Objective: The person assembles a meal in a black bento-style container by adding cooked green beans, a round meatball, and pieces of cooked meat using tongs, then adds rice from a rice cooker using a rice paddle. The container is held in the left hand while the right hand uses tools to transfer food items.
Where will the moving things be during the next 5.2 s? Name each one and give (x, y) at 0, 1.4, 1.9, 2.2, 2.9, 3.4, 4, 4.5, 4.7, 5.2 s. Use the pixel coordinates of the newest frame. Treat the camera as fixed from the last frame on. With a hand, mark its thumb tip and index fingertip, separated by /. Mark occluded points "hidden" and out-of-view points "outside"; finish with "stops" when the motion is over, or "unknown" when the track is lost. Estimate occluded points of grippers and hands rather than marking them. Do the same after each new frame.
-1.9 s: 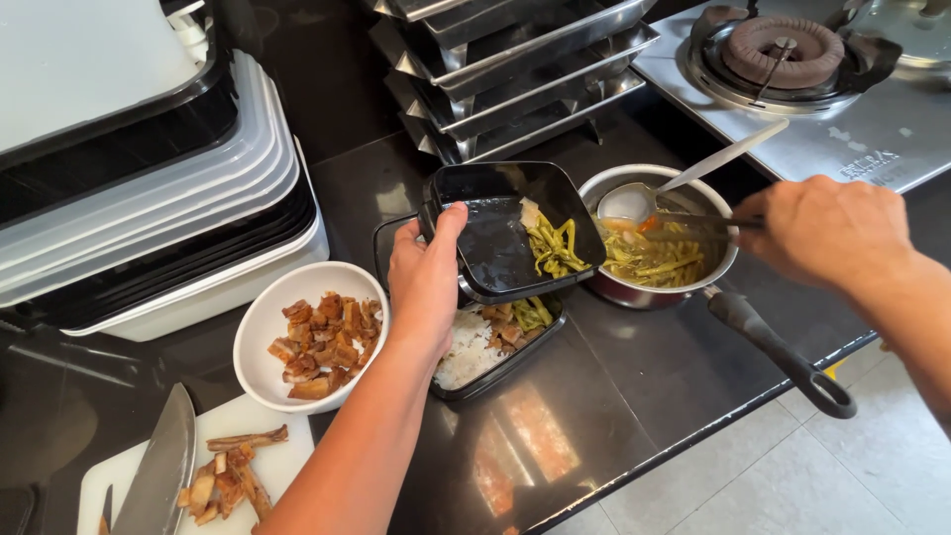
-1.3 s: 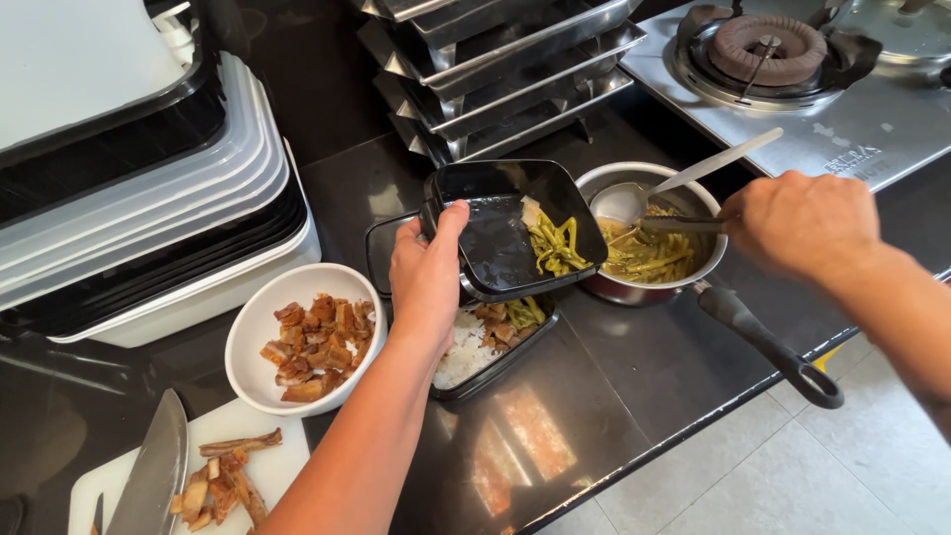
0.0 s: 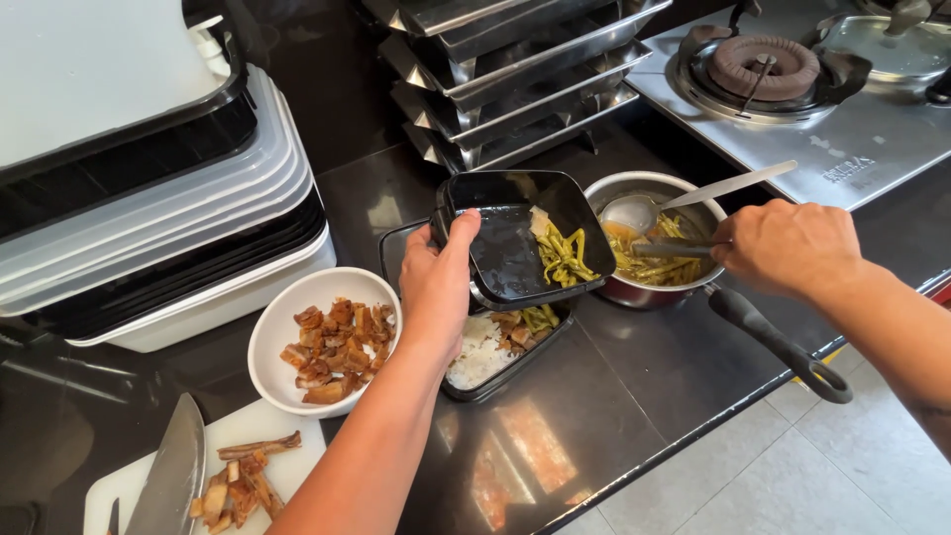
black bento container: (525, 238) (537, 233) (540, 238) (536, 243) (525, 249) (504, 255) stops
metal tongs: (687, 248) (710, 236) (727, 199) (694, 163) (616, 225) (678, 252) (651, 246) (682, 218) (701, 194) (704, 226)
round beige meatball slice: hidden hidden (655, 200) (600, 162) (547, 231) (540, 238) stops
left hand: (470, 212)/(431, 230) (484, 208)/(447, 224) (486, 213)/(458, 228) (484, 218)/(451, 234) (469, 222)/(441, 243) (446, 226)/(439, 243) stops
right hand: (718, 246)/(717, 240) (778, 226)/(767, 239) (754, 197)/(766, 191) (739, 164)/(737, 164) (653, 235)/(646, 225) (709, 257)/(711, 243) (684, 247)/(681, 237) (717, 217)/(715, 212) (750, 196)/(746, 194) (744, 224)/(741, 218)

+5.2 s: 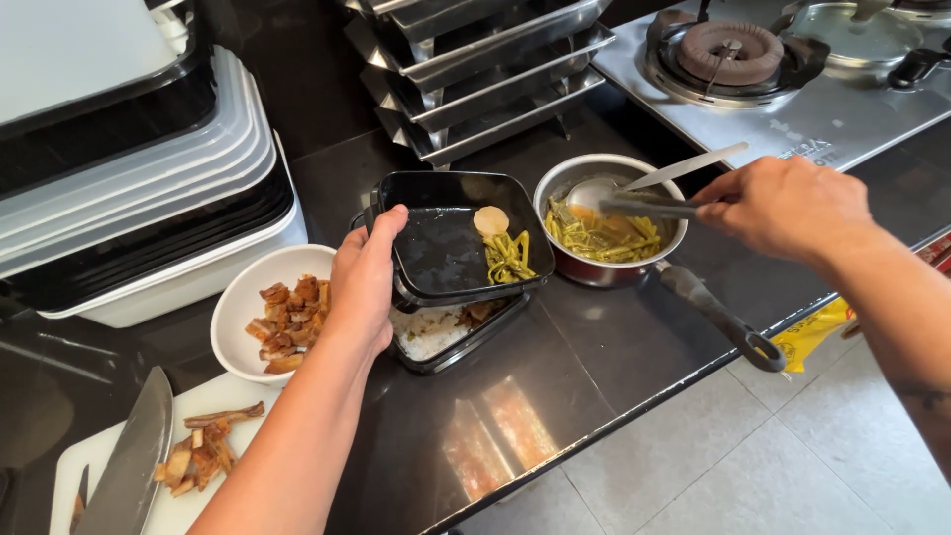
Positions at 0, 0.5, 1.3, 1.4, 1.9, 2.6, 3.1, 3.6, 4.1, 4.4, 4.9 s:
black bento container: (464, 236) (466, 235) (461, 231) (465, 230) (482, 227) (479, 230) (473, 245) (467, 255) (458, 265) (459, 282) (398, 285)
metal tongs: (661, 208) (647, 225) (676, 214) (679, 220) (689, 210) (676, 164) (579, 212) (579, 215) (618, 209) (597, 238) (591, 235)
round beige meatball slice: hidden hidden hidden hidden hidden (594, 204) (489, 227) (473, 241) stops
left hand: (402, 209)/(399, 226) (404, 208)/(385, 227) (398, 208)/(401, 226) (402, 205)/(403, 225) (419, 202)/(418, 219) (419, 201)/(410, 221) (412, 223)/(411, 247) (410, 233)/(411, 262) (397, 247)/(401, 274) (393, 265)/(402, 290) (309, 280)/(326, 292)
right hand: (696, 205)/(697, 200) (674, 229)/(692, 207) (712, 196)/(740, 214) (711, 199)/(746, 208) (711, 199)/(709, 218) (712, 152)/(719, 167) (608, 214)/(596, 215) (604, 219)/(595, 221) (636, 220)/(639, 208) (620, 247)/(632, 232) (597, 246)/(616, 218)

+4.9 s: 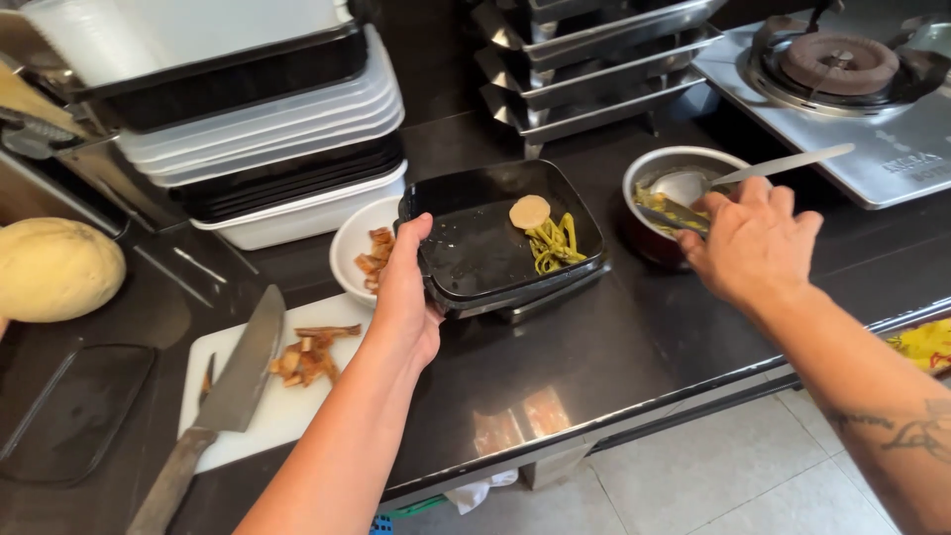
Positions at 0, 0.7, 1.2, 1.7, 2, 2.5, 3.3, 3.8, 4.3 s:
black bento container: (502, 235) (275, 281) (418, 254) (434, 242) (354, 231) (245, 258) (215, 286) (199, 309) (209, 337)
metal tongs: (681, 220) (693, 239) (712, 225) (723, 217) (613, 182) (446, 255) (345, 349) (350, 340) (255, 358)
left hand: (429, 219)/(439, 232) (201, 258)/(220, 274) (342, 237)/(360, 248) (362, 227)/(384, 236) (279, 222)/(303, 226) (177, 245)/(195, 255) (142, 277)/(171, 276) (119, 308)/(160, 303) (123, 340)/(159, 326)
right hand: (681, 235)/(703, 212) (592, 313)/(597, 311) (734, 237)/(759, 213) (765, 236)/(772, 229) (652, 208)/(686, 191) (490, 263)/(510, 246) (413, 357)/(431, 333) (421, 344)/(439, 331) (341, 356)/(366, 326)

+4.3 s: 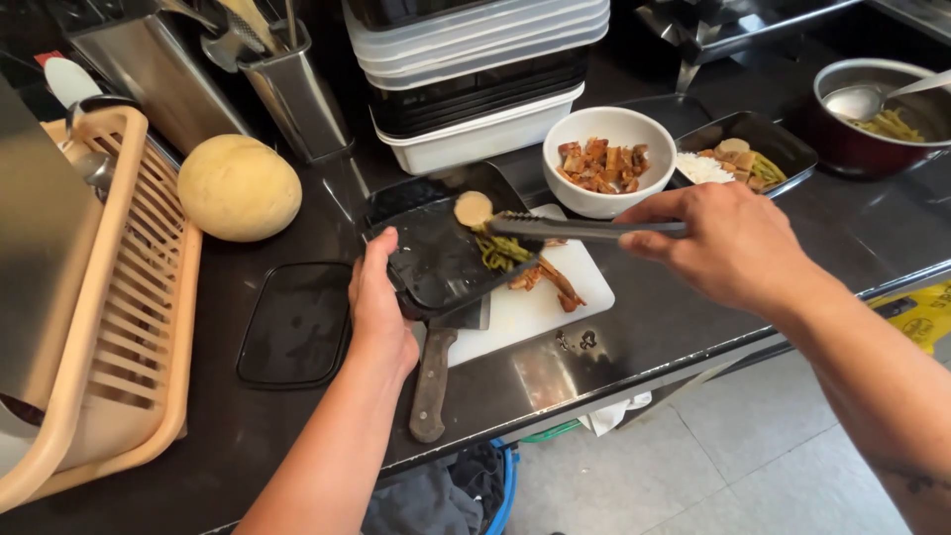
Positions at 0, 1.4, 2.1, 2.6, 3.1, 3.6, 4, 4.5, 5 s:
black bento container: (450, 239) (411, 223) (426, 229) (413, 225) (422, 234) (403, 225) (408, 228) (421, 232) (434, 232)
metal tongs: (582, 229) (576, 276) (547, 234) (591, 266) (543, 224) (578, 271) (575, 289) (577, 302) (534, 240)
pale fatty meat piece: hidden hidden hidden hidden (387, 188) (367, 220) stops
left hand: (391, 235)/(388, 233) (347, 216)/(360, 219) (368, 218)/(377, 221) (354, 214)/(364, 220) (366, 222)/(371, 225) (346, 217)/(352, 219) (351, 221)/(356, 224) (365, 224)/(362, 233) (384, 219)/(376, 235)
right hand: (621, 240)/(621, 219) (616, 288)/(618, 280) (597, 249)/(601, 238) (633, 282)/(644, 262) (592, 243)/(603, 232) (623, 291)/(631, 268) (622, 317)/(627, 289) (618, 340)/(620, 319) (578, 274)/(580, 253)

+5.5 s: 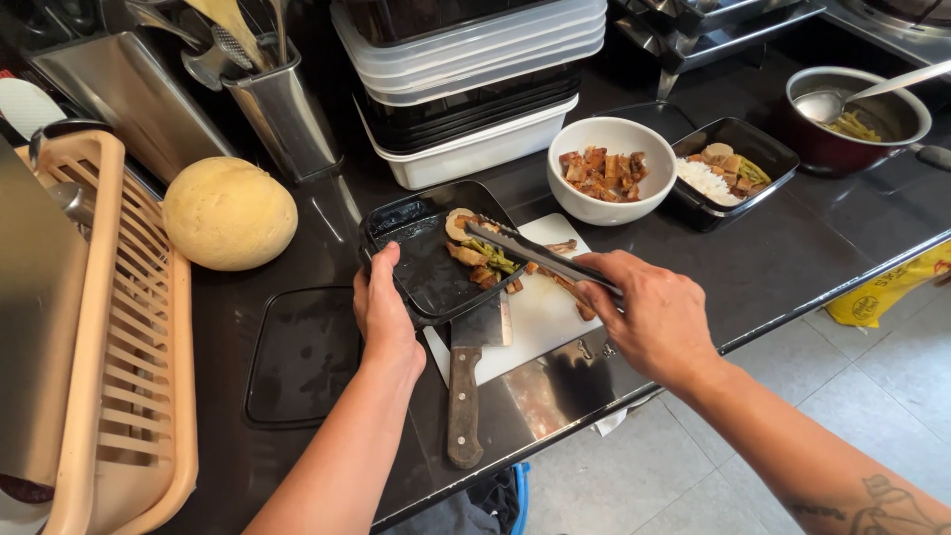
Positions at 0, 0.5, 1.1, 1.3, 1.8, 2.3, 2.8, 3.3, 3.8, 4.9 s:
black bento container: (446, 251) (440, 254) (415, 241) (421, 246) (450, 254) (418, 249) (436, 249) (470, 240) (481, 224) (485, 219)
metal tongs: (544, 256) (519, 274) (578, 272) (588, 255) (517, 256) (569, 298) (567, 246) (605, 189) (617, 178) (633, 170)
small browned meat chunk: (514, 287) (514, 287) (514, 287) (514, 287) (514, 287) (514, 287) (499, 220) (535, 218) stops
left hand: (395, 243)/(379, 255) (399, 243)/(381, 258) (370, 229)/(353, 246) (379, 234)/(362, 250) (407, 234)/(391, 247) (381, 232)/(360, 250) (391, 234)/(372, 250) (427, 217)/(402, 235) (432, 209)/(404, 226) (438, 205)/(396, 236)
right hand: (583, 283)/(578, 263) (556, 300)/(555, 287) (615, 300)/(610, 285) (629, 278)/(625, 264) (552, 274)/(547, 257) (604, 321)/(604, 306) (604, 268)/(600, 251) (643, 214)/(644, 205) (650, 190)/(655, 186) (671, 183)/(672, 175)

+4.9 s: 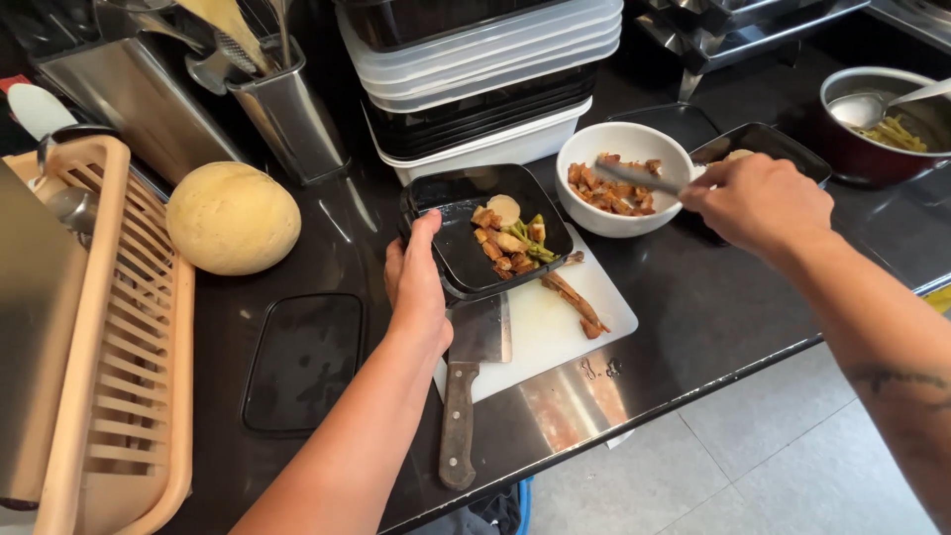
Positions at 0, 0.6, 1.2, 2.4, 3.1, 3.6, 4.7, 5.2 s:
metal tongs: (648, 178) (645, 175) (587, 168) (593, 240) (616, 200) (672, 193) (664, 196) (594, 231)
browned meat strip: hidden (591, 150) (477, 204) stops
browned meat piece: hidden hidden hidden hidden hidden hidden (582, 177) (513, 239)
left hand: (436, 216)/(398, 242) (432, 212)/(402, 234) (436, 212)/(413, 233) (436, 205)/(426, 215) (435, 212)/(427, 223) (429, 218)/(411, 231) (434, 205)/(398, 235) (432, 213)/(417, 230)
right hand: (687, 194)/(690, 184) (694, 197)/(685, 200) (629, 182)/(629, 183) (628, 246)/(624, 234) (658, 209)/(657, 190) (705, 189)/(715, 183) (706, 213)/(700, 231) (646, 236)/(651, 256)

